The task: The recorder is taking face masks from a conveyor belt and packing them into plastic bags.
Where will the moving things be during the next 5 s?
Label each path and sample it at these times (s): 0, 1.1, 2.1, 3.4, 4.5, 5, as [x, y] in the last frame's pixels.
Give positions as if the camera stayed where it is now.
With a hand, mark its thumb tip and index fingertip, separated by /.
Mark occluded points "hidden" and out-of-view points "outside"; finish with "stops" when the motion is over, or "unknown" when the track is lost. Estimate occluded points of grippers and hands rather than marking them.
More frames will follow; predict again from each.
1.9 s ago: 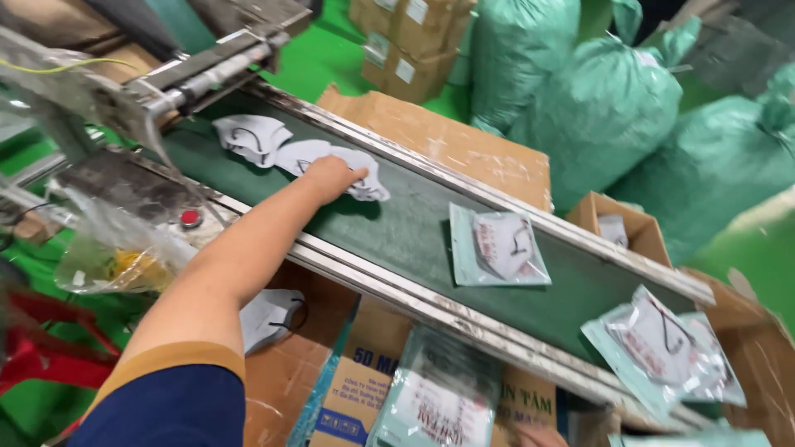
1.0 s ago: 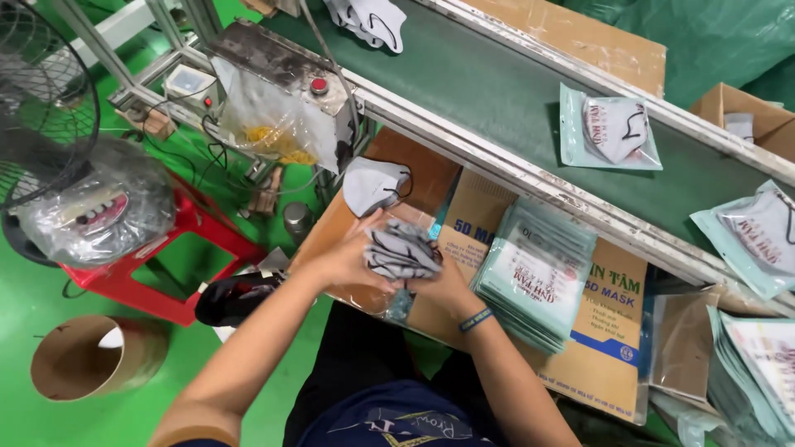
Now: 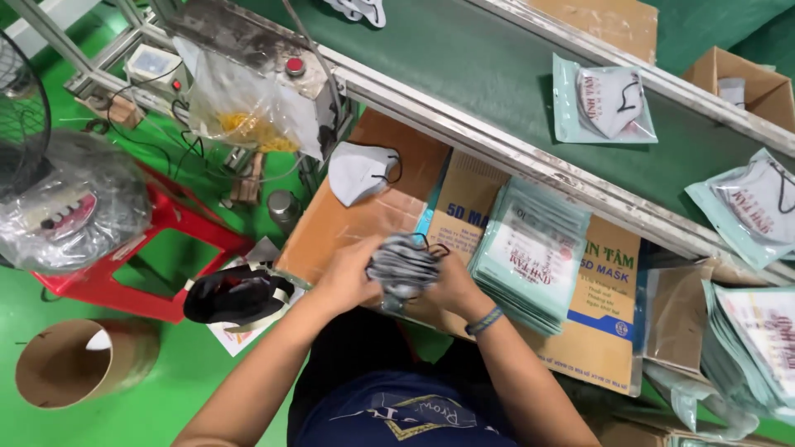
stack of grey face masks: [404, 264] [476, 358] [488, 285] [504, 372] [651, 190] [595, 143]
mint printed plastic bag: [530, 257] [513, 254] [549, 282] [508, 363] [643, 177] [585, 141]
stack of grey face masks: hidden hidden outside outside outside [435, 37]
left hand: [378, 285]/[390, 240] [462, 349]/[470, 336] [479, 272]/[508, 252] [500, 344]/[498, 316] [561, 133]/[545, 121] [393, 13]/[394, 8]
right hand: [414, 281]/[410, 262] [514, 305]/[519, 302] [548, 266]/[536, 258] [522, 348]/[516, 342] [774, 308]/[757, 305] unknown

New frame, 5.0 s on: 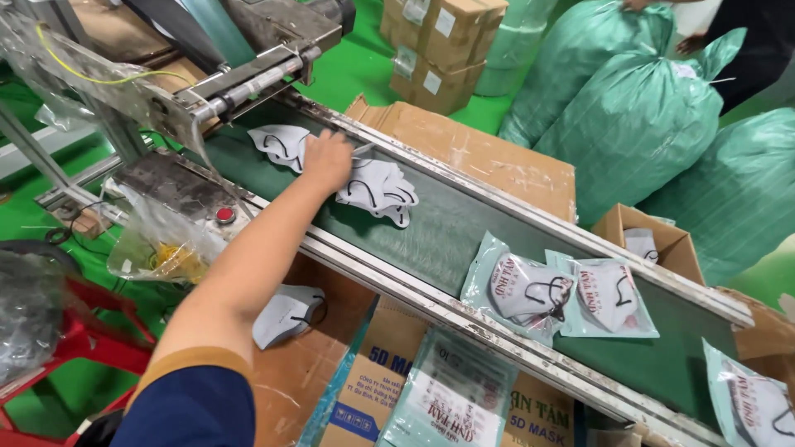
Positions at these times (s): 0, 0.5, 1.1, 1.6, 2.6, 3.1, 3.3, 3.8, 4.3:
stack of grey face masks: [376, 186] [370, 177] [363, 423] [511, 420] [263, 415] [261, 416] [233, 435] outside outside
left hand: [344, 162]/[346, 157] [376, 195]/[380, 186] [380, 410]/[375, 387] [355, 214]/[345, 192] [270, 438]/[286, 367] [269, 436]/[274, 375] [245, 430]/[259, 399] [266, 427]/[265, 400] [255, 430]/[270, 391]

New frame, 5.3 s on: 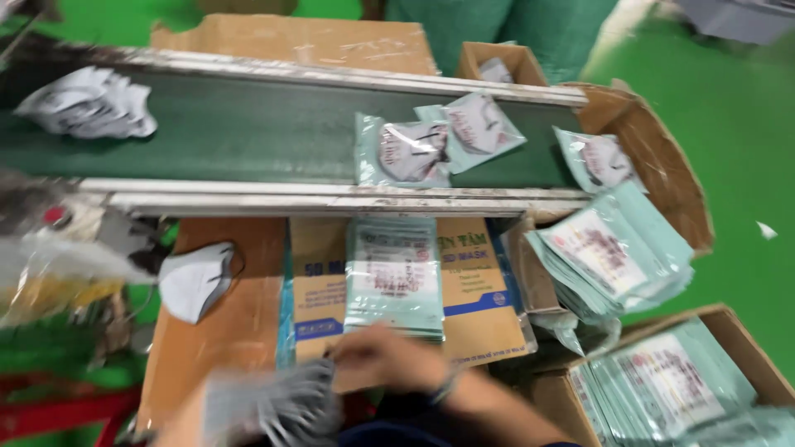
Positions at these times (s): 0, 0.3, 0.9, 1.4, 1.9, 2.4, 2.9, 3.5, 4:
stack of grey face masks: [273, 404] [301, 380] [406, 411] [405, 404] [372, 330] [404, 299] [431, 392] [475, 201] [473, 162]
mint printed plastic bag: [394, 273] [394, 273] [397, 289] [394, 285] [427, 324] [391, 298] [416, 380] [466, 191] [462, 165]
mint bag filled with masks: [475, 128] [471, 163] [545, 147] [545, 147] [545, 147] [545, 147] [545, 147] [545, 147] hidden
stack of grey face masks: [89, 104] [89, 104] [89, 104] [89, 104] [89, 104] [89, 104] [89, 104] [89, 104] [197, 118]
left hand: [268, 365]/[270, 338] [269, 393]/[285, 356] [387, 394]/[394, 372] [392, 379]/[385, 367] [350, 338]/[362, 316] [371, 343]/[380, 327] [397, 383]/[387, 339] [444, 182]/[431, 174] [223, 137]/[244, 111]
right hand: [345, 369]/[343, 354] [486, 171]/[487, 161] [406, 340]/[408, 329] [405, 305]/[411, 300] [420, 292]/[403, 289] [355, 384]/[348, 365] [430, 369]/[419, 360] [600, 258]/[626, 237] unknown

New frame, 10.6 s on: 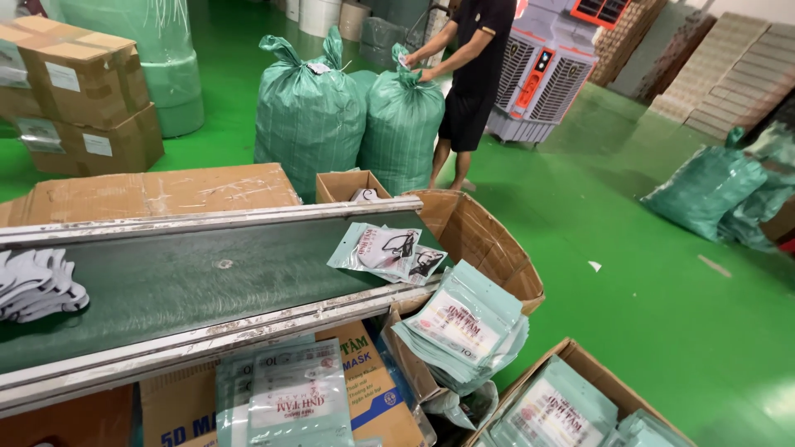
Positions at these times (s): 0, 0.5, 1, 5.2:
stack of grey face masks: hidden [349, 281] [355, 264] [355, 264]
mint printed plastic bag: hidden [336, 269] [353, 262] [353, 262]
stack of grey face masks: [40, 286] [40, 286] [40, 286] outside

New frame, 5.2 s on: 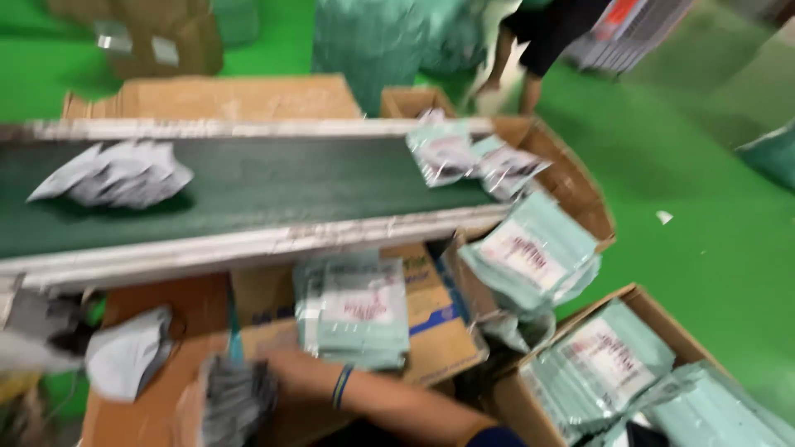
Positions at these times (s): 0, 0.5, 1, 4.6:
stack of grey face masks: [236, 400] [287, 392] [361, 394] hidden
left hand: outside/[209, 413] [270, 402]/[269, 364] [348, 409]/[352, 366] unknown
right hand: [271, 394]/[254, 366] [355, 370]/[349, 350] [370, 330]/[374, 325] unknown

